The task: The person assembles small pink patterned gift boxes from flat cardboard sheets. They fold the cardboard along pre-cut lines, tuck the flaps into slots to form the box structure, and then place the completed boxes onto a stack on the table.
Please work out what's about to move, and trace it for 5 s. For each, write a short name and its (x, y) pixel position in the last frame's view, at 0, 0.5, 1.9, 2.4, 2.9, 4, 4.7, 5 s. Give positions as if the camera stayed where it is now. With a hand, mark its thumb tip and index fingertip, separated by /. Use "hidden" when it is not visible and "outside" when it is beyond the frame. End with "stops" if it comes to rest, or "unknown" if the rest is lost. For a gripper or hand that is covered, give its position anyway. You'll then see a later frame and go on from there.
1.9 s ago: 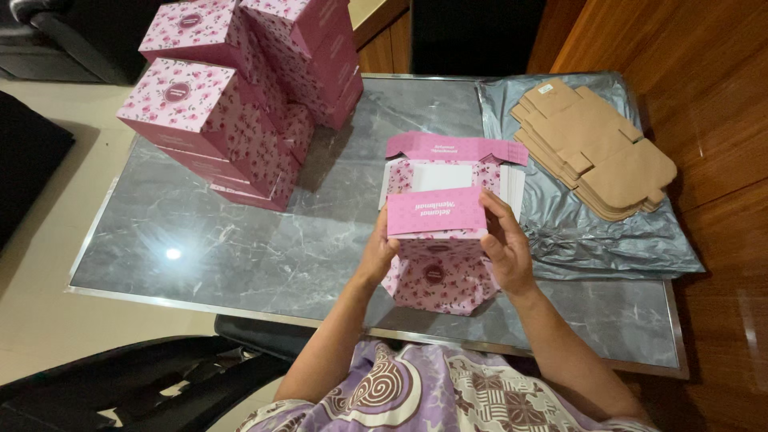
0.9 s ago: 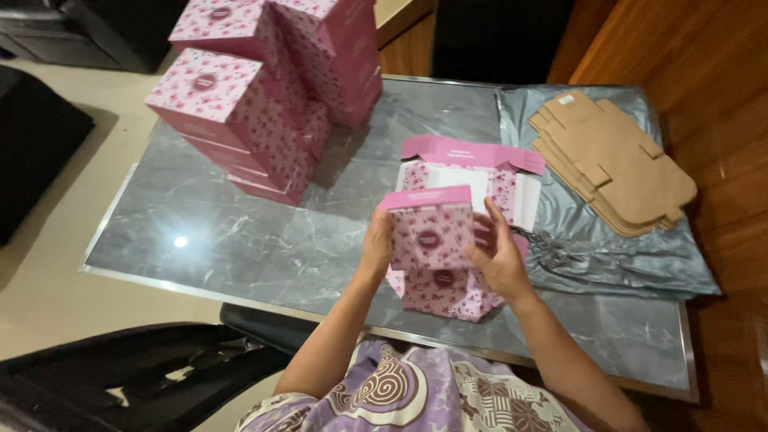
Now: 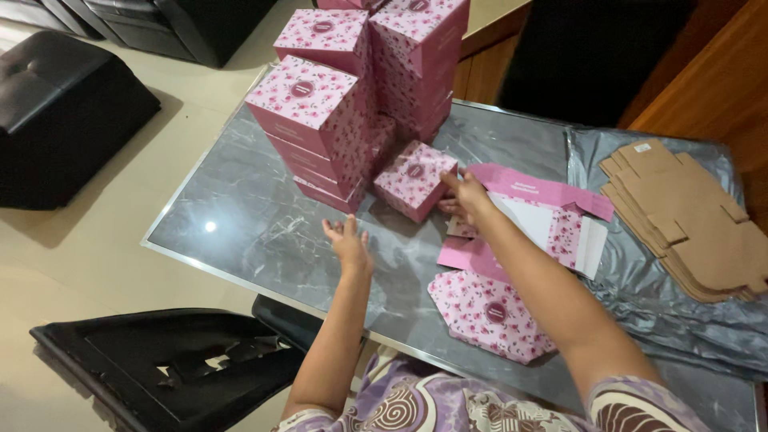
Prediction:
pink floral gift box: (415, 179) (388, 159) (379, 149) stops
pink floral foldable cardboard box blank: (516, 254) (516, 254) (516, 254) (516, 254) (514, 264) (521, 265) (611, 216) (572, 186)
left hand: (350, 216)/(324, 220) (337, 194)/(283, 188) (426, 240)/(405, 212) (458, 256)/(441, 229) (450, 287)/(446, 260) (472, 317)/(476, 290) (485, 300)/(469, 254) (505, 290)/(487, 244)
right hand: (442, 174)/(449, 171) (388, 181)/(405, 152) (497, 242)/(495, 215) (507, 328)/(510, 287) (490, 358)/(481, 334) (511, 335)/(505, 322) (742, 291)/(749, 310) (672, 294)/(685, 279)

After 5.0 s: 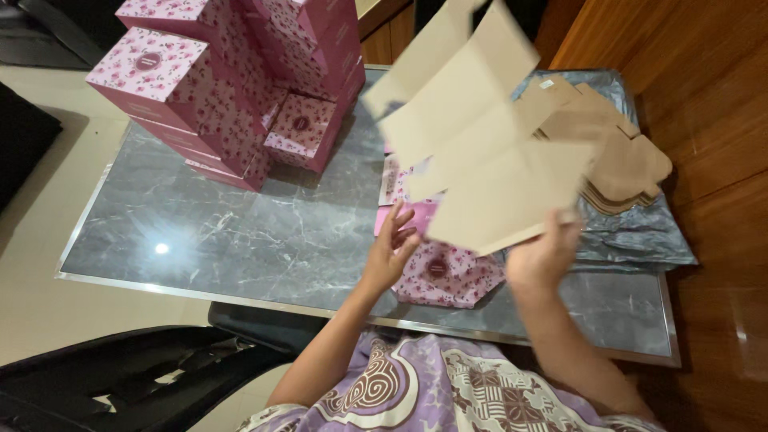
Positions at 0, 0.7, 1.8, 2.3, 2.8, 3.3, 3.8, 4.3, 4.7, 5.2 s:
pink floral foldable cardboard box blank: (474, 132) (447, 170) (448, 163) (447, 169) (445, 167) (443, 166) (444, 194) (441, 201) (442, 193) (446, 208)
left hand: (419, 238)/(399, 199) (404, 201)/(394, 165) (428, 250)/(411, 208) (421, 247)/(420, 216) (458, 275)/(439, 220) (436, 222)/(440, 204) (429, 259)/(374, 220) (442, 259)/(442, 213) (467, 227)/(452, 178) (466, 240)/(459, 195)
right hand: (555, 211)/(566, 196) (465, 266)/(469, 248) (480, 246)/(504, 219) (482, 247)/(499, 208) (454, 264)/(467, 218) (470, 211)/(471, 206) (474, 256)/(493, 223) (459, 243)/(455, 214) (477, 211)/(485, 181) (457, 213)/(479, 175)

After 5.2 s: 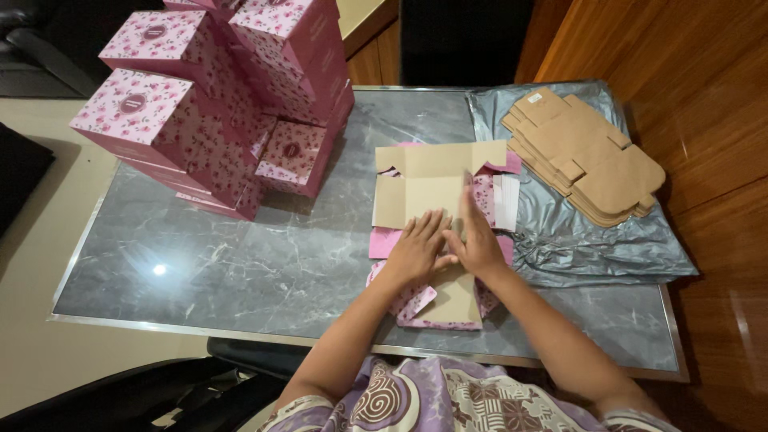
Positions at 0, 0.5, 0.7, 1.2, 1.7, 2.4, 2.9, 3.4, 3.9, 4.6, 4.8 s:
pink floral foldable cardboard box blank: (437, 228) (433, 235) (426, 242) (433, 243) (433, 247) (435, 246) (427, 237) (438, 228) (441, 224) (446, 244) (443, 245)
left hand: (457, 260)/(447, 216) (372, 231)/(340, 218) (399, 231)/(373, 194) (418, 211)/(419, 175) (413, 213)/(381, 178) (431, 207)/(401, 161) (379, 200)/(349, 178) (377, 208)/(350, 168) (370, 227)/(353, 192) (365, 240)/(364, 230) (342, 235)/(339, 234)
right hand: (447, 234)/(466, 195) (427, 243)/(432, 211) (429, 245)/(430, 218) (443, 208)/(439, 202) (445, 211)/(452, 187) (439, 212)/(442, 169) (424, 296)/(406, 249) (451, 266)/(439, 223) (434, 266)/(434, 238) (431, 303)/(422, 288) (416, 303)/(404, 275)

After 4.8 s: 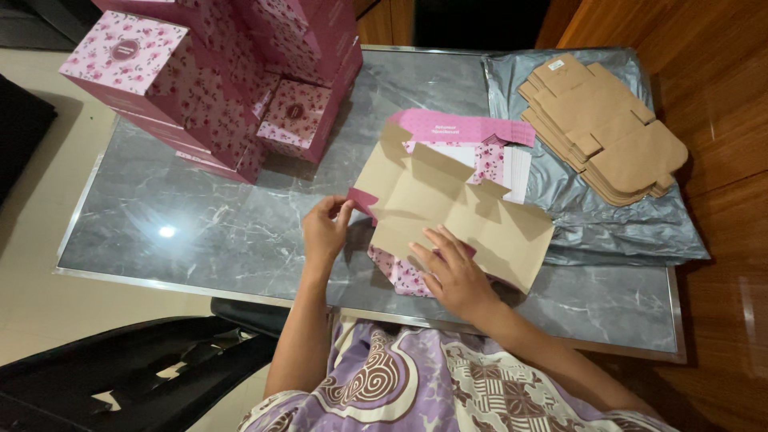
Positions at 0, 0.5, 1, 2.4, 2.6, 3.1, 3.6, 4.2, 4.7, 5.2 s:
pink floral foldable cardboard box blank: (454, 216) (461, 190) (458, 179) (416, 169) (415, 169) (411, 173) (411, 171) (410, 171) (428, 167) (439, 170)
left hand: (350, 202)/(346, 201) (372, 224)/(367, 219) (370, 217)/(369, 213) (436, 201)/(421, 198) (428, 189)/(426, 182) (428, 198)/(426, 191) (426, 200)/(425, 191) (437, 206)/(435, 195) (413, 193)/(424, 181) (382, 199)/(400, 170)
right hand: (423, 274)/(413, 244) (456, 223)/(459, 220) (465, 203)/(470, 199) (427, 246)/(436, 215) (433, 244)/(441, 223) (438, 239)/(443, 221) (442, 239)/(445, 225) (441, 239)/(446, 232) (431, 241)/(437, 214) (488, 230)/(486, 220)

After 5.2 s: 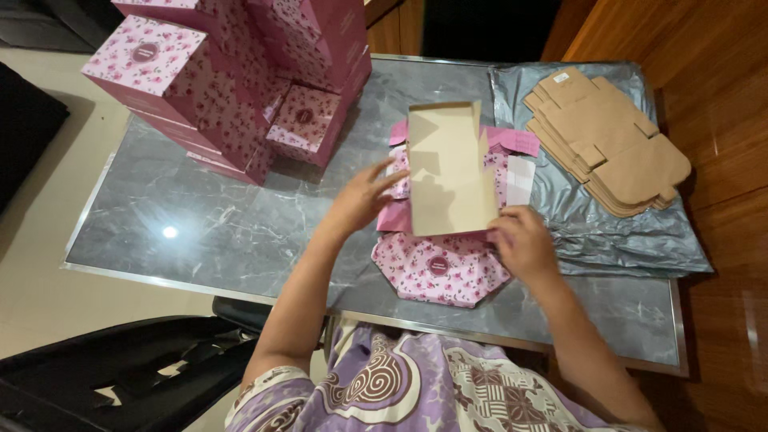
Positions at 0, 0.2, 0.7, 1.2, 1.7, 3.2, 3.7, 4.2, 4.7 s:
pink floral foldable cardboard box blank: (448, 174) (451, 174) (453, 180) (450, 184) (451, 182) (441, 171) (425, 189) (432, 194) (432, 191)
left hand: (390, 201)/(409, 173) (418, 204)/(419, 166) (441, 204)/(432, 200) (448, 213)/(442, 209) (449, 227)/(448, 223) (446, 226)/(451, 217) (442, 231)/(449, 225) (431, 218)/(439, 219) (434, 218)/(438, 221)
right hand: (495, 235)/(493, 224) (499, 241)/(503, 218) (450, 251)/(458, 246) (476, 237)/(486, 233) (461, 236)/(463, 217) (461, 213)/(465, 198) (442, 243)/(460, 222) (446, 247)/(455, 234) (451, 244)/(451, 231)

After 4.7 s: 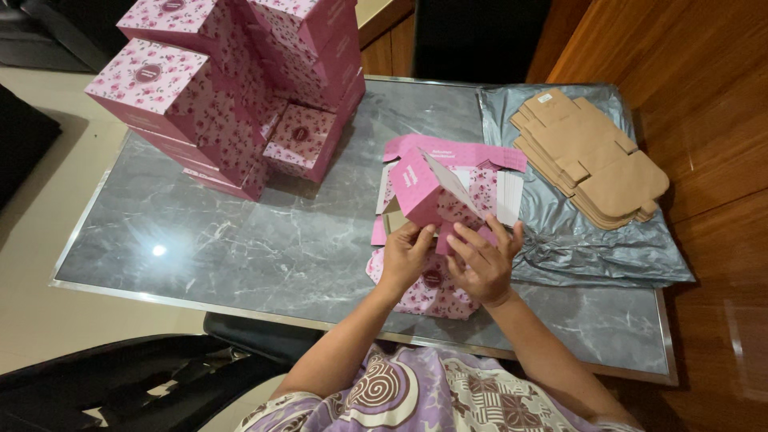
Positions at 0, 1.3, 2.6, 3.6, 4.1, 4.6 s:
pink floral foldable cardboard box blank: (431, 202) (434, 205) (449, 210) (444, 189) (438, 187) (429, 196)
left hand: (433, 228)/(437, 231) (437, 227)/(446, 248) (411, 231)/(411, 224) (438, 241)/(440, 226) (439, 241)/(439, 227) (433, 250)/(418, 213)
right hand: (450, 253)/(450, 239) (449, 245)/(461, 234) (518, 202)/(522, 188) (475, 229)/(474, 218) (461, 233)/(465, 228) (450, 255)/(448, 247)

